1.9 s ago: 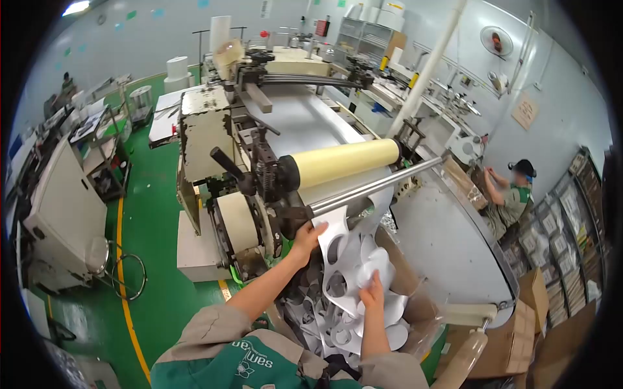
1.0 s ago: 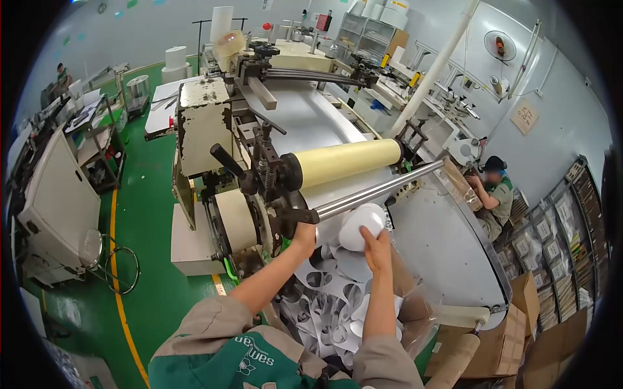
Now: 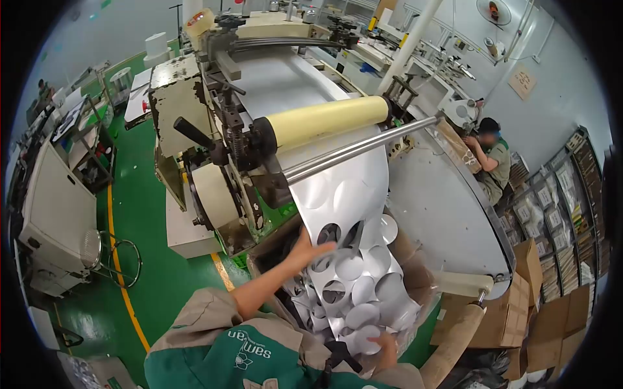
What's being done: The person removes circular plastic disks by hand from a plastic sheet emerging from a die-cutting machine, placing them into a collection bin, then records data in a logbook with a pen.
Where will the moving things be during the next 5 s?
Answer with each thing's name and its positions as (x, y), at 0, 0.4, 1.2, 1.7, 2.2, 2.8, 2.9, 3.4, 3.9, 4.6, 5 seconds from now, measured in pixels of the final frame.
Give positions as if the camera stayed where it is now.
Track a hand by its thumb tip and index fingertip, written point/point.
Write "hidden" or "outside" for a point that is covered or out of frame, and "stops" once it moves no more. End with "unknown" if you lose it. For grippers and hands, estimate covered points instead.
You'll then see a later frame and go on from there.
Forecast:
white die-cut plastic sheet: (343, 214) (340, 237) (345, 219) (334, 222) (344, 209) (351, 220) (342, 221) (349, 218) (341, 225) (333, 211) (334, 219)
stack of white plastic disks: (366, 339) (355, 215) (331, 196) (367, 209) (338, 285) (384, 317) (391, 276) (368, 251) (336, 199) (363, 212) (342, 181)
left hand: (332, 243)/(319, 220) (314, 206)/(318, 205) (311, 196)/(318, 192) (314, 189)/(318, 186) (300, 177)/(308, 179) (314, 196)/(316, 193) (315, 197)/(318, 195) (321, 221)/(322, 213) (306, 196)/(311, 199) (293, 176)/(300, 174) (300, 175)/(311, 171)
right hand: (370, 340)/(379, 335) (359, 223)/(361, 215) (342, 199)/(338, 192) (372, 213)/(369, 204) (340, 294)/(345, 274) (385, 318)/(396, 302) (391, 284)/(403, 263) (378, 257)/(375, 249) (346, 201)/(347, 190) (370, 213)/(364, 206) (346, 185)/(344, 181)

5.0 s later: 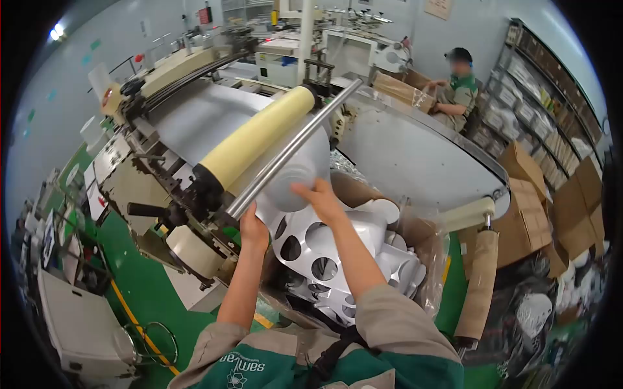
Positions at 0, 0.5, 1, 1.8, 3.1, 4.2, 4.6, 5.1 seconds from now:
white die-cut plastic sheet: (304, 222) (293, 220) (294, 191) (307, 214) (307, 234) (291, 209) (308, 220) (292, 209)
stack of white plastic disks: (292, 186) (351, 190) (294, 208) hidden (300, 207) (345, 184) (286, 204) (329, 180)
left hand: (254, 198)/(263, 189) (259, 204)/(265, 196) (273, 215)/(276, 211) (315, 237)/(313, 231) (270, 215)/(277, 212) (240, 187)/(250, 184) (264, 208)/(272, 204) (245, 198)/(255, 193)
right hand: (296, 187)/(295, 184) (352, 190)/(350, 181) (296, 197)/(298, 191) (369, 268)/(372, 260) (310, 199)/(305, 194) (351, 185)/(345, 178) (287, 199)/(285, 190) (336, 181)/(331, 174)

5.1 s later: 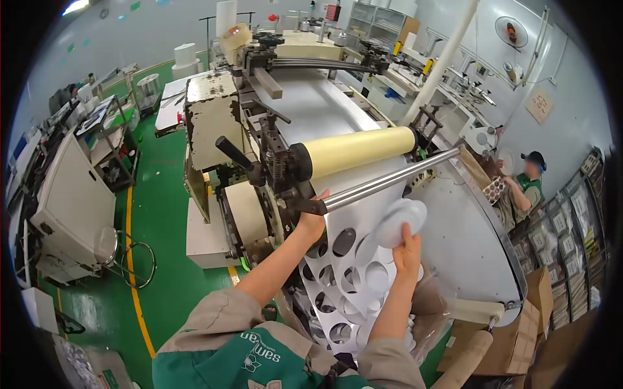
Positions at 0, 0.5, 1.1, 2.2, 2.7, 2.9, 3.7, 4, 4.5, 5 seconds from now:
white die-cut plastic sheet: (355, 229) (354, 237) (353, 258) (350, 231) (370, 246) (387, 266) (366, 326) (352, 316) (375, 290) (373, 247)
stack of white plastic disks: (400, 222) (401, 236) (358, 222) (389, 241) (318, 178) (335, 185) outside (224, 387) (224, 387) hidden
left hand: (321, 197)/(331, 197) (327, 204)/(333, 204) (337, 221)/(345, 220) (327, 199)/(332, 193) (330, 207)/(334, 203) (363, 245)/(371, 242) (341, 355)/(342, 355) (341, 323)/(342, 319) (367, 273)/(363, 268) (367, 288)/(369, 289)
right hand: (405, 226)/(403, 218) (407, 239)/(401, 231) (364, 222)/(362, 215) (406, 242)/(400, 234) (361, 208)/(368, 204) (372, 233)/(374, 223) outside outside outside (390, 296)/(393, 292)

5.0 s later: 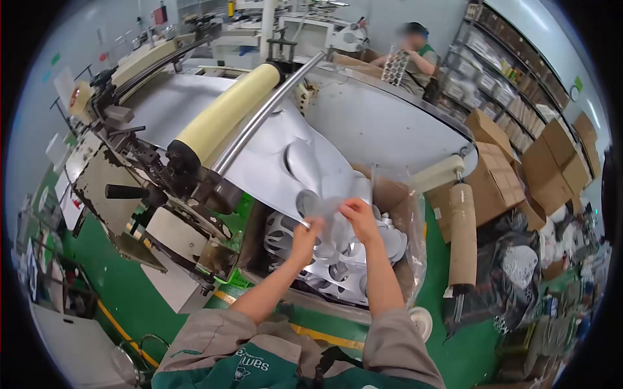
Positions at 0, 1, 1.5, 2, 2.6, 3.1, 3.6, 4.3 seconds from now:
white die-cut plastic sheet: (297, 180) (275, 169) (280, 168) (285, 177) (297, 204) (288, 184) (284, 184) (278, 169)
stack of white plastic disks: (331, 212) (308, 171) (315, 133) (329, 166) (279, 175) (271, 158) (280, 149) (317, 220)
left hand: (319, 218)/(322, 218) (284, 196)/(282, 193) (244, 173)/(246, 170) (287, 203)/(290, 202) (272, 190)/(275, 186) (250, 177)/(255, 173) (237, 171)/(239, 164) (239, 178)/(245, 171)
right hand: (345, 211)/(345, 205) (321, 168)/(316, 160) (324, 140)/(320, 137) (343, 172)/(339, 169) (294, 171)/(286, 166) (284, 156)/(280, 149) (288, 148)/(284, 138) (327, 218)/(322, 218)

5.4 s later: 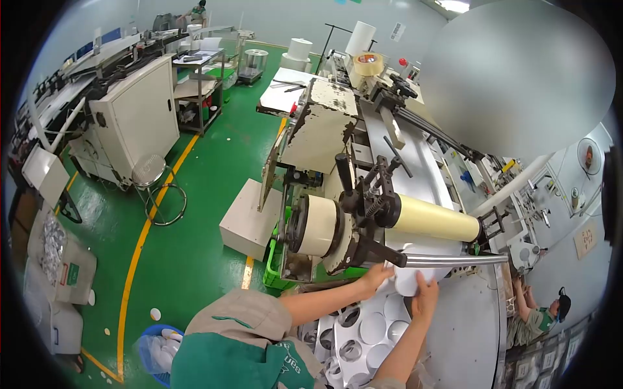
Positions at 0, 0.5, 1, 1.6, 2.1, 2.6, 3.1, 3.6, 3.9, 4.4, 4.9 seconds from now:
white die-cut plastic sheet: (394, 297) (396, 291) (394, 307) (397, 294) (403, 292) (401, 303) (407, 291) (408, 308) (409, 307) (397, 307) (402, 291)
stack of white plastic disks: (414, 274) (444, 308) (407, 282) (430, 294) (433, 299) (434, 307) (435, 303) (416, 290) (410, 279) (416, 285) (437, 290)
left hand: (394, 269)/(398, 266) (388, 247)/(395, 250) (390, 280)/(396, 278) (392, 252)/(399, 252) (386, 254)/(395, 255) (397, 260)/(404, 263) (391, 265)/(395, 265) (388, 292)/(391, 292) (388, 297)/(394, 288) (394, 278)/(397, 277) (394, 247)/(397, 251)
right hand: (422, 277)/(424, 271) (445, 315)/(445, 307) (413, 287)/(413, 279) (432, 301)/(436, 292) (434, 306)/(432, 295) (438, 315)/(437, 306) (439, 308)/(437, 298) (421, 291)/(422, 284) (418, 282)/(419, 275) (421, 294)/(424, 286) (439, 297)/(438, 290)

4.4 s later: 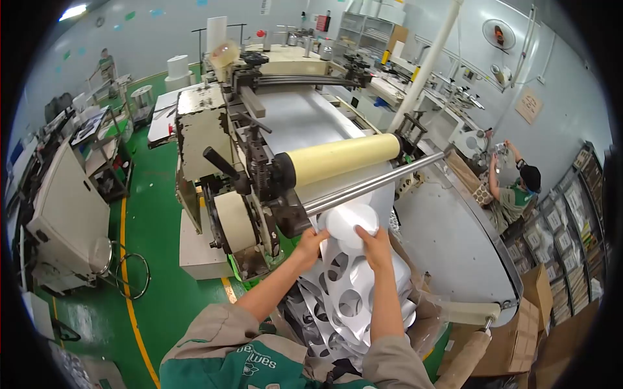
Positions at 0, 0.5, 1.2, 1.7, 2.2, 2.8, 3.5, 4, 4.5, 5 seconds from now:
white die-cut plastic sheet: (349, 253) (345, 236) (355, 191) (293, 134) (338, 212) (348, 251) (350, 249) (356, 247) (340, 243) (331, 244)
stack of white plastic disks: (352, 225) (379, 219) (394, 236) (382, 247) (368, 259) (342, 230) (346, 223) (356, 212) (366, 227) (343, 214)
left hand: (329, 229)/(333, 226) (313, 201)/(320, 202) (326, 190)/(331, 193) (334, 224)/(346, 224) (330, 240)/(345, 240) (326, 230)/(333, 227) (320, 226)/(328, 226) (319, 207)/(328, 203) (319, 214)/(322, 215) (325, 219)/(332, 220)
right hand: (361, 230)/(363, 221) (384, 224)/(381, 217) (391, 247)/(389, 243) (346, 220)/(342, 221) (377, 250)/(372, 246) (350, 230)/(351, 224) (355, 224)/(355, 221) (365, 217)/(362, 214) (371, 235)/(372, 228) (350, 212)/(352, 205)

